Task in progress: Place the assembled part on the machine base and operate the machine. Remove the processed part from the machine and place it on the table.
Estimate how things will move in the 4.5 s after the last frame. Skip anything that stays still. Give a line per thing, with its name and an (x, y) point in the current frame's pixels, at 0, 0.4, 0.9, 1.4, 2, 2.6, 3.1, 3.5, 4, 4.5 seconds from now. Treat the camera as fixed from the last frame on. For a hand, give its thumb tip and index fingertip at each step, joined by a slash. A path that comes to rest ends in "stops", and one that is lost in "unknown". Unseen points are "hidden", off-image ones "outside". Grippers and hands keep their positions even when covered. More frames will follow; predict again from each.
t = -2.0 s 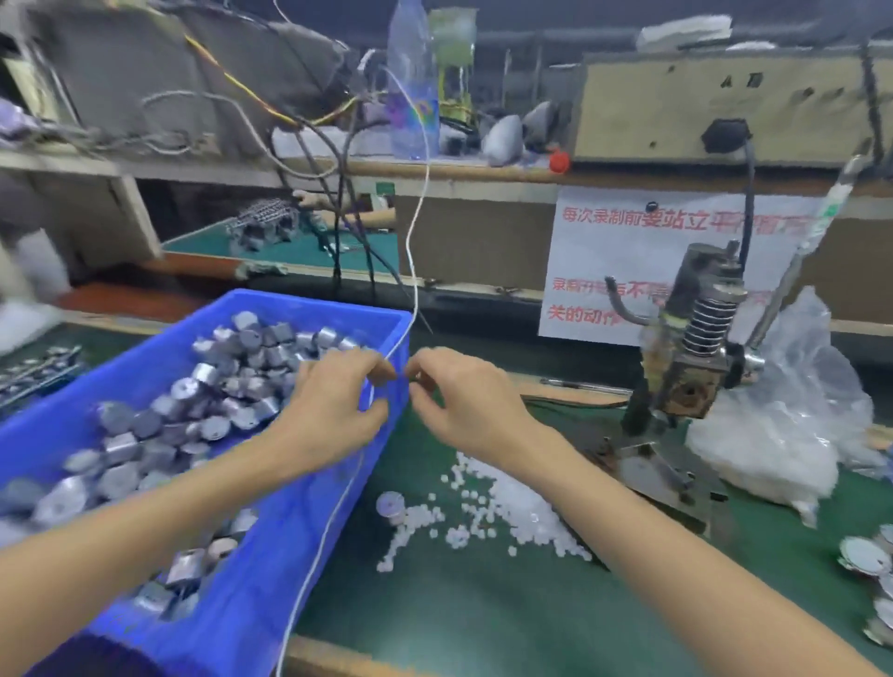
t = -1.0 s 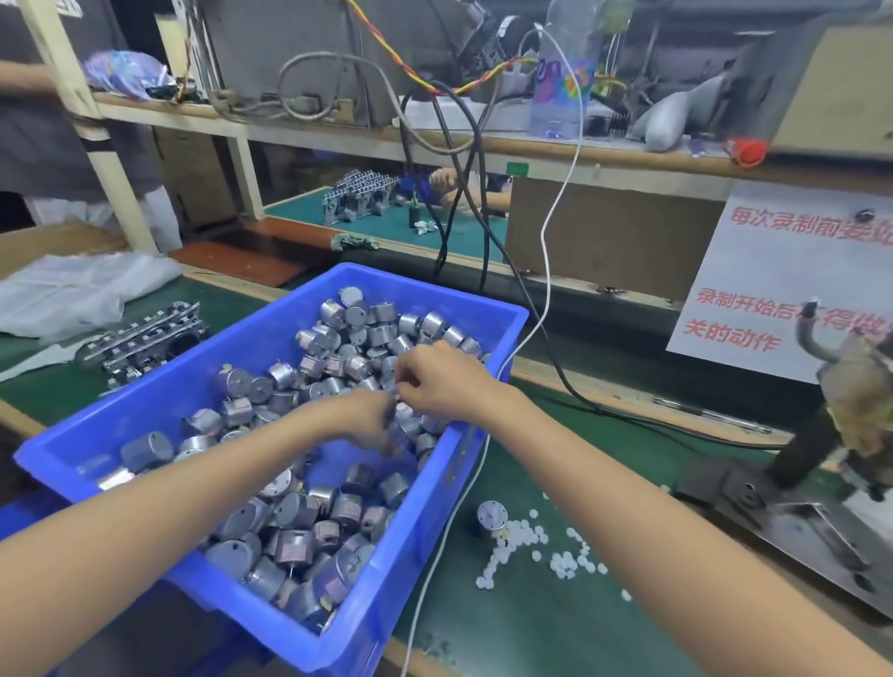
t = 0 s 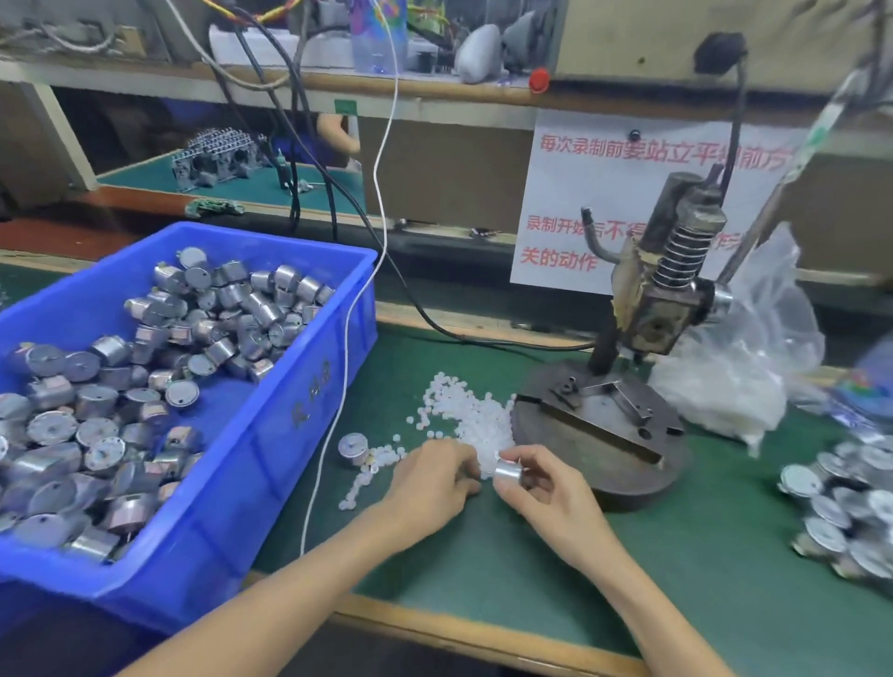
small silver cylindrical motor: (508, 472) (504, 484) (488, 481) (488, 482) (476, 482) (596, 455) (612, 393) (612, 394) (611, 394) (618, 419)
metal press lever with green tape: (781, 188) (781, 188) (781, 188) (781, 188) (781, 188) (781, 188) (781, 188) (858, 186) (873, 252) (769, 194)
left hand: (477, 475)/(477, 473) (480, 484)/(477, 486) (465, 479)/(467, 477) (475, 491)/(477, 490) (455, 497)/(467, 458) (605, 471)/(605, 432) (636, 406)/(613, 379) (634, 407)/(610, 380) (634, 407)/(609, 379) (634, 440)/(622, 408)
right hand: (494, 484)/(495, 462) (500, 492)/(498, 461) (488, 488)/(486, 468) (488, 489)/(486, 470) (478, 498)/(470, 477) (612, 425)/(596, 449) (716, 362)/(712, 345) (825, 172)/(825, 187) (834, 234)/(834, 245) (699, 412)/(693, 398)

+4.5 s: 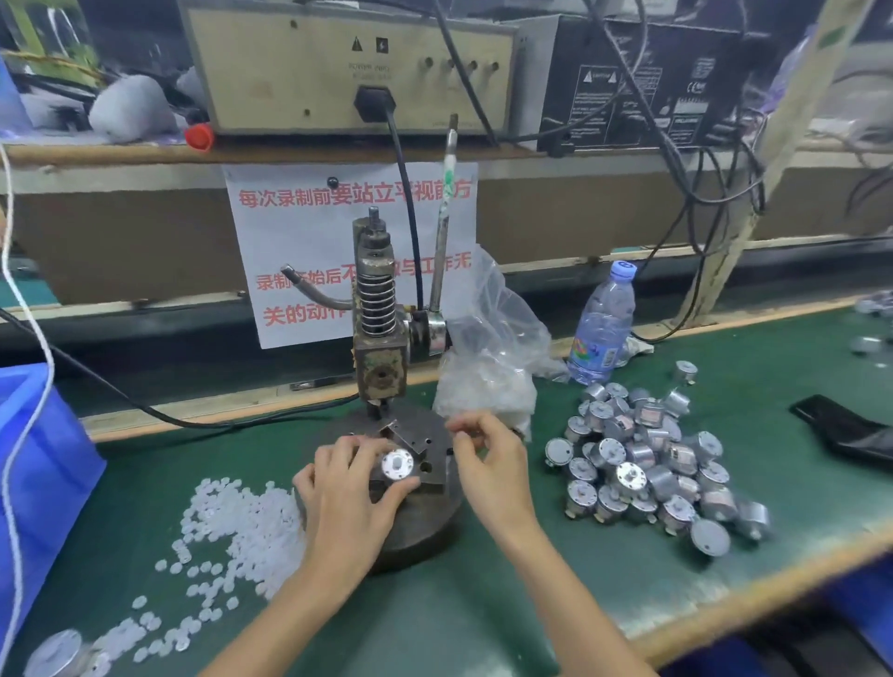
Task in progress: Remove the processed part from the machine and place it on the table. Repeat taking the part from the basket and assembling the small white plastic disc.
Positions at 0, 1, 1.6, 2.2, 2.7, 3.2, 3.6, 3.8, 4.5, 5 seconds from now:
small silver cylindrical motor: (398, 465) (584, 436) hidden hidden hidden hidden hidden hidden hidden hidden
small silver cylindrical motor: hidden hidden hidden hidden hidden outside (130, 497) (232, 554) (276, 583) (278, 604)
left hand: (417, 480)/(399, 452) (581, 442)/(585, 409) (377, 473)/(399, 458) outside outside outside (105, 493)/(90, 515) (202, 570)/(224, 549) (272, 622)/(264, 628) (235, 654)/(253, 612)
right hand: (460, 434)/(444, 427) (610, 462)/(592, 433) (400, 475)/(393, 477) outside outside outside (112, 529)/(83, 500) (225, 560)/(212, 546) (279, 592)/(269, 563) (279, 610)/(275, 587)

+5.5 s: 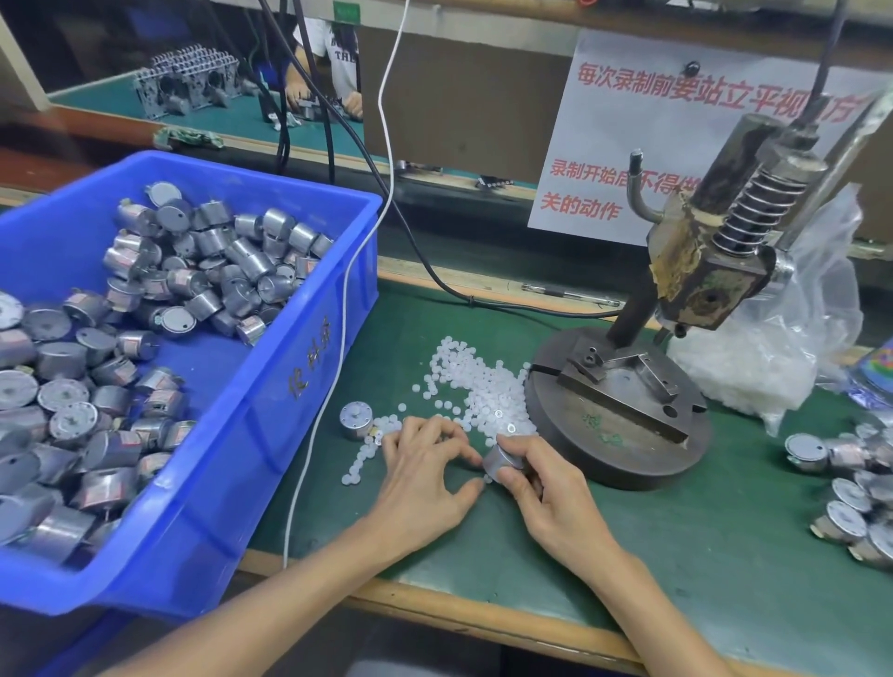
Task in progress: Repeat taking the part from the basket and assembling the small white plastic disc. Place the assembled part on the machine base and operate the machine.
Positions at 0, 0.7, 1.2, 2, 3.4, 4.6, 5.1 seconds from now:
small silver cylindrical motor: (501, 461) (493, 460) (563, 425) (634, 367) (786, 437) hidden hidden
metal press lever with green tape: (841, 165) (841, 165) (841, 165) (874, 129) stops
left hand: (489, 476)/(486, 463) (476, 480)/(484, 443) (583, 443)/(573, 414) (649, 377)/(634, 349) (805, 459)/(786, 434) (863, 393)/(872, 383) (498, 310)/(513, 306)
right hand: (499, 466)/(495, 447) (491, 479)/(483, 457) (578, 426)/(572, 407) outside outside (885, 378)/outside (515, 305)/(516, 297)

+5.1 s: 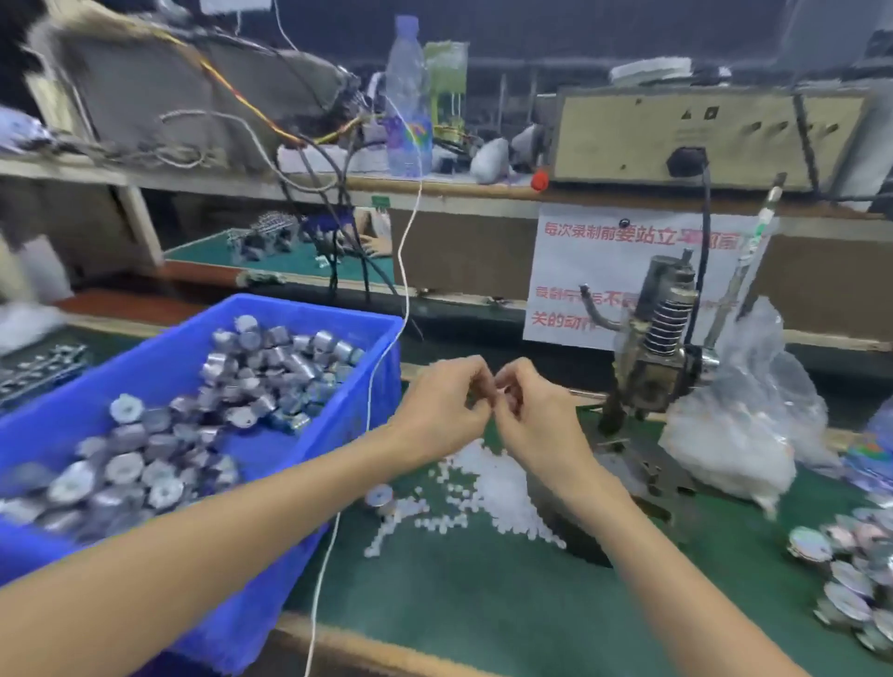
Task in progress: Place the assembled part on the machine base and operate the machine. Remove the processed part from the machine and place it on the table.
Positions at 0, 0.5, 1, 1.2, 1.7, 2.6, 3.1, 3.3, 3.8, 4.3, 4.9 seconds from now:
small silver cylindrical motor: hidden hidden hidden hidden (389, 371) (513, 521) (506, 531) (502, 527) (491, 528) stops
left hand: (481, 400)/(492, 396) (260, 421)/(278, 407) (301, 438)/(300, 422) (267, 483)/(265, 465) (396, 348)/(386, 362) (465, 525)/(459, 523) (484, 540)/(482, 544) (479, 527)/(481, 532) (464, 525)/(470, 524) (474, 535)/(476, 536) (477, 537)/(477, 537)
right hand: (496, 396)/(494, 390) (284, 389)/(279, 384) (307, 401)/(301, 397) (298, 378)/(297, 383) (368, 382)/(385, 344) (515, 511)/(499, 509) (504, 532)/(498, 511) (501, 529)/(493, 505) (493, 527)/(484, 494) stops

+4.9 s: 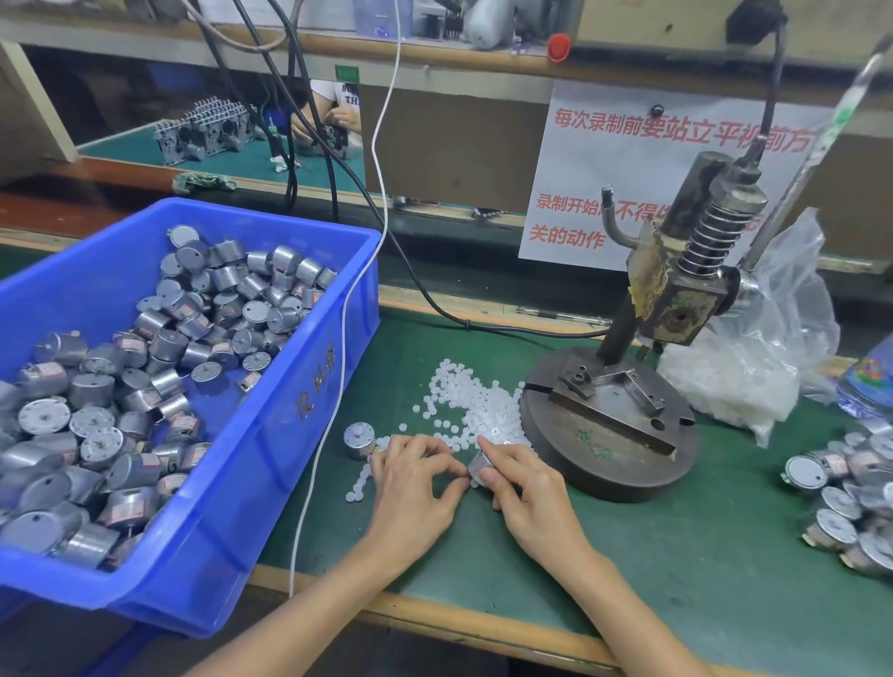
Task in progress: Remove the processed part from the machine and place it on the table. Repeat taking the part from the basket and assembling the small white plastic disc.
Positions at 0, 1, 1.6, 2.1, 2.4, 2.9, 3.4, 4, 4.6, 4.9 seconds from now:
small silver cylindrical motor: (481, 466) (510, 453) (512, 454) (513, 452) (502, 465) (485, 465) (477, 468) (485, 463) (535, 435) (597, 413)
left hand: (471, 475)/(471, 475) (462, 477)/(477, 458) (474, 479)/(486, 460) (468, 480)/(486, 464) (477, 483)/(483, 457) (477, 481)/(473, 476) (462, 478)/(465, 466) (439, 476)/(456, 445) (534, 439)/(537, 433) (590, 408)/(602, 406)
right hand: (484, 468)/(476, 431) (516, 447)/(508, 442) (512, 453)/(510, 433) (517, 454)/(511, 433) (500, 460)/(496, 446) (488, 460)/(479, 437) (480, 474)/(471, 443) (477, 492)/(465, 455) (549, 432)/(533, 418) (597, 414)/(579, 405)

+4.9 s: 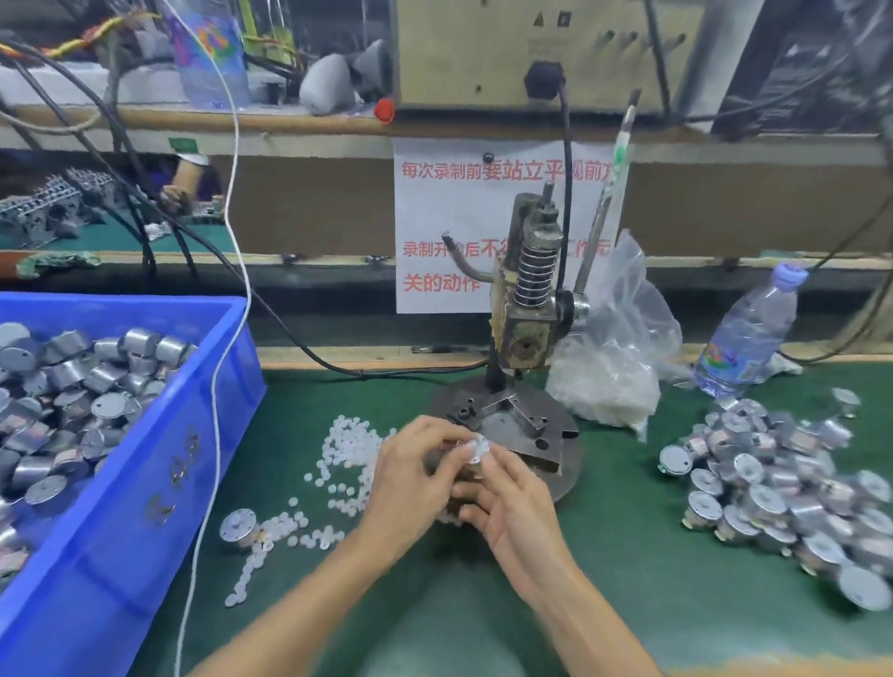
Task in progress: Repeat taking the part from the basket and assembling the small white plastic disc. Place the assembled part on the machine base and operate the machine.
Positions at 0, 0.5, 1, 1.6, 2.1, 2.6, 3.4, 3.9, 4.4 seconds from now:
small silver cylindrical motor: (476, 449) (508, 414) (505, 409) (505, 410) (505, 408) (592, 428) (763, 467) hidden hidden
metal press lever with green tape: (607, 195) (607, 195) (607, 195) (679, 290) (607, 194) stops
left hand: (469, 446)/(478, 441) (509, 395)/(513, 392) (517, 411)/(499, 384) (513, 409)/(499, 393) (518, 410)/(497, 394) (591, 445)/(594, 423) (777, 470)/(781, 444) (756, 551)/(723, 419) (780, 527)/(737, 418)
right hand: (474, 451)/(460, 444) (519, 460)/(523, 428) (623, 179)/(636, 155) (657, 278)/(672, 269) (590, 279)/(605, 235) (574, 432)/(584, 419) (797, 464)/(826, 446) (779, 492)/(847, 458) (747, 483)/(825, 431)

